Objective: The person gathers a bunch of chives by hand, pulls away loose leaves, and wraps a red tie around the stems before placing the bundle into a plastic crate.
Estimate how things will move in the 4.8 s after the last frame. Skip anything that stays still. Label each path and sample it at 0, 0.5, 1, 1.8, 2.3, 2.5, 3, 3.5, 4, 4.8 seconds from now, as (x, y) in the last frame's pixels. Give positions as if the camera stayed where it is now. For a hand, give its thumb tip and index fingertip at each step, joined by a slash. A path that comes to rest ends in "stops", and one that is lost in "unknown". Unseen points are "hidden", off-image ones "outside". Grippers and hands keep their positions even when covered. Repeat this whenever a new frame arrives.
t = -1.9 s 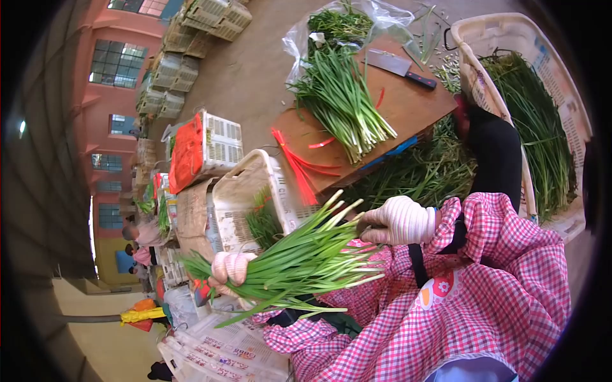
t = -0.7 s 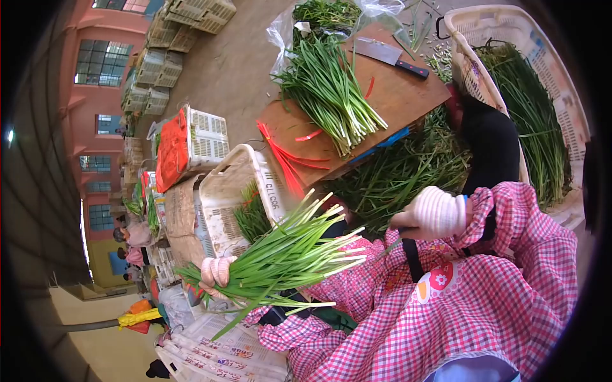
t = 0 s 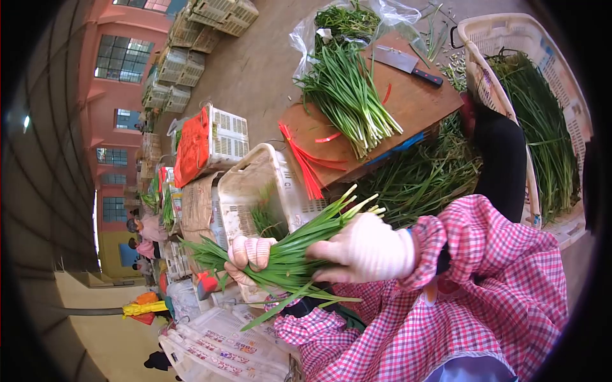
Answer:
bunch of green chives: (292, 256) (288, 261) (290, 270) (311, 278) (288, 235) (259, 199) (405, 125) (408, 106) (409, 123) (412, 126)
left hand: (226, 264)/(239, 266) (208, 281)/(222, 281) (200, 299)/(213, 299) (207, 297)/(229, 299) (238, 222)/(246, 237) (276, 176)/(283, 175) (295, 189)/(294, 143) (385, 198)/(411, 186) (406, 166)/(422, 164) (407, 159)/(428, 155)
right hand: (323, 279)/(324, 257) (438, 256)/(436, 246) (401, 230)/(392, 220) (369, 229)/(371, 212) (389, 241)/(370, 170) (368, 260)/(354, 183) (405, 140)/(385, 138) (408, 117)/(395, 128) (435, 143)/(427, 145) (443, 160)/(445, 151)

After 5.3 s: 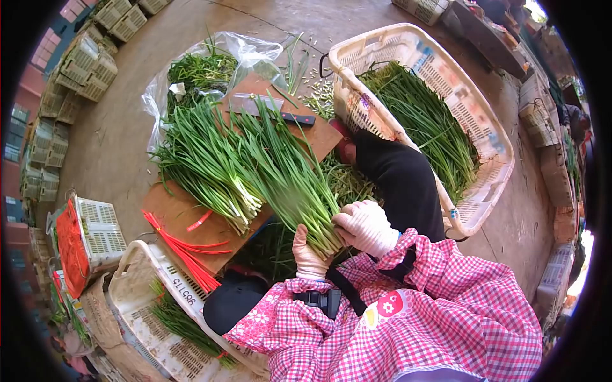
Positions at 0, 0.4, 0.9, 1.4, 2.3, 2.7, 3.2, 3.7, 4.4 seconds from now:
bunch of green chives: (291, 181) (287, 183) (292, 181) (290, 178) (305, 184) (315, 187) (296, 194) (256, 238) (269, 279)
left hand: (300, 225)/(319, 209) (299, 225)/(322, 207) (296, 227)/(321, 207) (310, 225)/(330, 215) (334, 238)/(335, 230) (336, 250)/(334, 235) (325, 250)/(326, 240) (293, 324)/(286, 311) (298, 339)/(275, 315)
right hand: (341, 234)/(338, 223) (345, 252)/(343, 243) (340, 254)/(339, 245) (373, 218)/(366, 212) (344, 256)/(343, 246) (356, 237)/(353, 229) (358, 288)/(356, 281) (389, 285)/(369, 273) (295, 280)/(280, 263)

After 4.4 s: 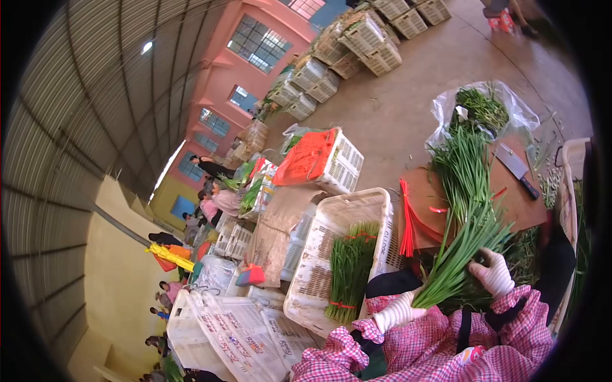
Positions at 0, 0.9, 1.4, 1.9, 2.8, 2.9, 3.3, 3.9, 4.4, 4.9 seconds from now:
bunch of green chives: (459, 260) (446, 265) (440, 256) (446, 255) (455, 257) (455, 258) (429, 263) (440, 257) (445, 254) (448, 256)
left hand: (427, 313)/(434, 288) (416, 309)/(419, 295) (410, 308)/(414, 298) (419, 307)/(424, 300) (418, 319)/(424, 310) (415, 320)/(422, 311) (391, 320)/(397, 313) (404, 319)/(411, 310) (406, 319)/(413, 312) (414, 318)/(419, 312)
right hand: (472, 268)/(472, 255) (533, 288)/(522, 292) (508, 307)/(507, 291) (478, 289)/(472, 284) (524, 236)/(527, 224) (516, 237)/(522, 223) (566, 204)/(566, 202) (492, 263)/(496, 244) (540, 261)/(539, 235) (498, 256)/(499, 242)

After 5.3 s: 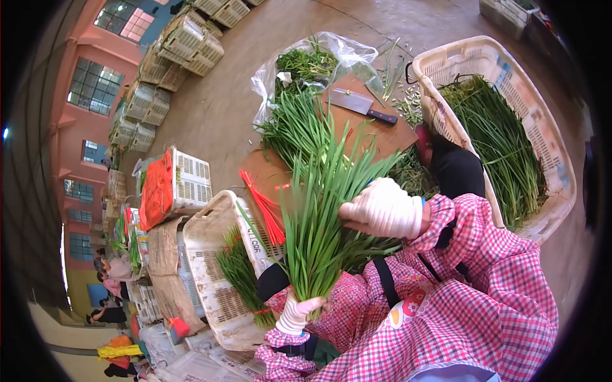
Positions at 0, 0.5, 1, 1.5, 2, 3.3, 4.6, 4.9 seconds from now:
bunch of green chives: (318, 224) (341, 175) (353, 168) (353, 172) (356, 174) stops
left hand: (321, 298)/(323, 284) (357, 224)/(359, 219) (372, 226)/(378, 215) (361, 219)/(376, 208) (357, 218)/(374, 209) (363, 219)/(384, 207) (349, 217)/(375, 209) (349, 216)/(375, 206)
right hand: (353, 225)/(354, 214) (437, 151)/(433, 154) (372, 218)/(369, 208) (381, 210)/(379, 203) (373, 226)/(380, 217) (409, 223)/(415, 219) (369, 219)/(373, 211) (363, 215)/(370, 209)

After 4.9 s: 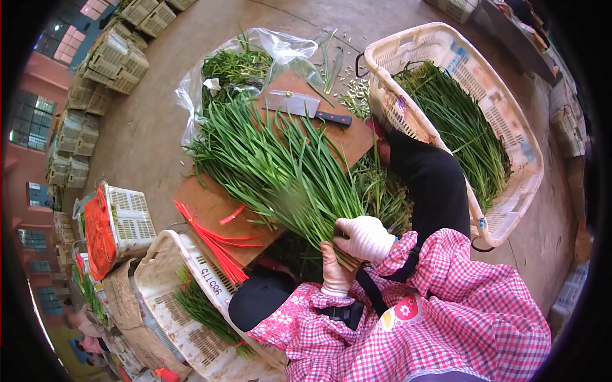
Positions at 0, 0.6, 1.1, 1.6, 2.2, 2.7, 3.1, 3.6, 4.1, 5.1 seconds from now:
bunch of green chives: (318, 196) (315, 190) (311, 203) (243, 272) (247, 307) (242, 295) (239, 290) (257, 294) (218, 290) (272, 263)
left hand: (319, 246)/(343, 225) (334, 251)/(349, 244) (342, 257)/(347, 255) (280, 339)/(275, 326) (283, 378)/(273, 364) (271, 370)/(262, 354) (265, 365)/(257, 352) (271, 368)/(265, 357) (216, 363)/(189, 341) (232, 344)/(220, 310)
right hand: (335, 241)/(340, 232) (344, 265)/(341, 253) (387, 250)/(381, 243) (371, 295)/(352, 282) (280, 277)/(243, 273) (415, 278)/(395, 282) (379, 245)/(362, 234) (319, 228)/(290, 206) (390, 248)/(372, 239) (299, 361)/(292, 354)

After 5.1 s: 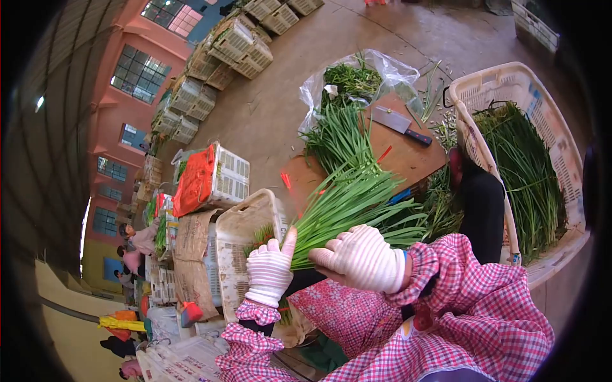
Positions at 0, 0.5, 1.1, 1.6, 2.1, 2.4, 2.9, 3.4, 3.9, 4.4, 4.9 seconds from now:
bunch of green chives: (339, 212) (339, 194) (339, 173) (304, 196) (316, 204) (327, 206) (316, 204) (311, 227) (319, 237) (335, 240) (339, 249)

